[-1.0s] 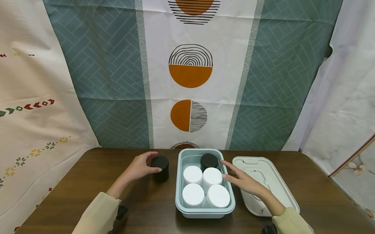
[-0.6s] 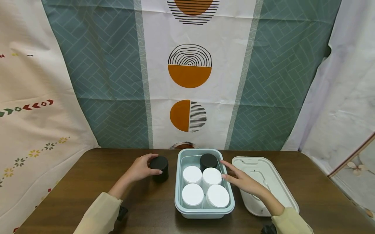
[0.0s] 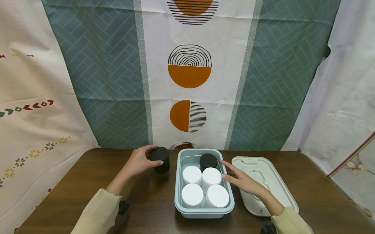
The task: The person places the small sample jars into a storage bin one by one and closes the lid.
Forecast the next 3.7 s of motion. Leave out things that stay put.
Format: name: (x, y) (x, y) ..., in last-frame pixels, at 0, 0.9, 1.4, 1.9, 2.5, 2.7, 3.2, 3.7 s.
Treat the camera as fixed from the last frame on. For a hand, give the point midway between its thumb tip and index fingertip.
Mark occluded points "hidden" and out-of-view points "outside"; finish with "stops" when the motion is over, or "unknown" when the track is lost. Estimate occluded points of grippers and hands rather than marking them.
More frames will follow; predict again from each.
small black jar: (160, 159) (184, 147) (189, 154) (189, 157) (191, 160) stops
left hand: (158, 154) (182, 142) (188, 149) (189, 154) (190, 157) stops

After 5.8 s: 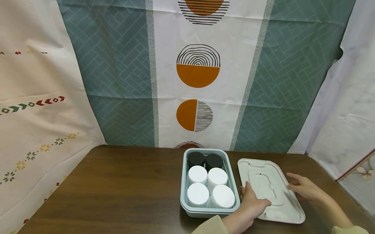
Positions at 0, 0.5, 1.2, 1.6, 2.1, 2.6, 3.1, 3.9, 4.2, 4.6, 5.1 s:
white plastic bin lid: (270, 190) (275, 184) (263, 162) (240, 155) (214, 153) (206, 143) (212, 132) (206, 158) (208, 162) (209, 165) (210, 171)
left hand: (257, 194) (261, 187) (236, 160) (208, 148) (185, 147) (177, 141) (177, 138) (177, 145) (181, 150) (184, 156) (187, 163)
right hand: (287, 181) (296, 179) (285, 158) (262, 149) (235, 147) (231, 144) (236, 143) (232, 151) (232, 152) (230, 158) (228, 163)

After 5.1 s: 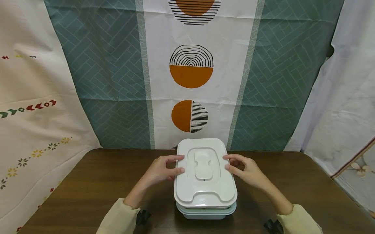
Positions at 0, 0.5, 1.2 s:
white plastic bin lid: (204, 172) (205, 176) (206, 179)

